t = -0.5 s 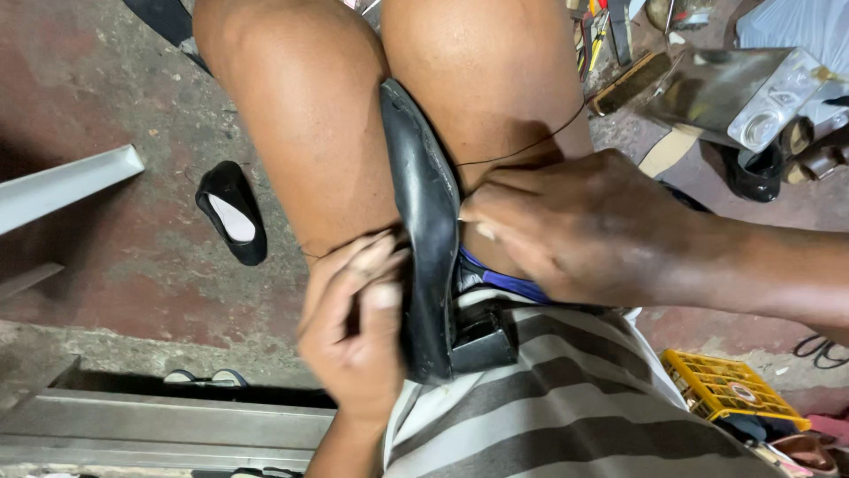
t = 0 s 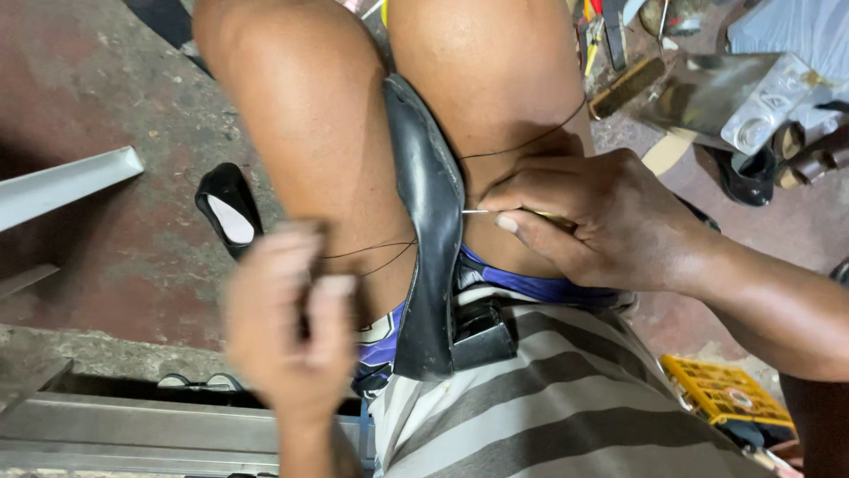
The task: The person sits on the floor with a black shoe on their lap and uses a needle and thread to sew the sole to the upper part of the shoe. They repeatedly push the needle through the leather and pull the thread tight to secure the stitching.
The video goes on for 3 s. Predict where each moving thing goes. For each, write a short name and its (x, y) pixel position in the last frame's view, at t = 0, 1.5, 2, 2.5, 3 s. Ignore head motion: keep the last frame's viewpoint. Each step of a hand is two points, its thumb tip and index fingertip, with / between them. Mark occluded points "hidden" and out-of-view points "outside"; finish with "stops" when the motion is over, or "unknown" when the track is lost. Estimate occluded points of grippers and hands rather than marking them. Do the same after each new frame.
black leather block-heel shoe: (434, 236) (428, 241) (427, 242) (430, 238) (457, 229)
stitching awl needle: (515, 214) (478, 218) (475, 216) (537, 182) (568, 210)
black sewing thread: (486, 154) (489, 158) (490, 159) (493, 161) (521, 150)
left hand: (335, 282)/(306, 256) (420, 234)/(423, 227) (416, 239)/(425, 235) (455, 266)/(393, 210) (527, 241)/(517, 211)
right hand: (509, 222)/(490, 206) (496, 245)/(490, 221) (478, 244)/(505, 221) (549, 204)/(603, 180) (558, 224)/(602, 206)

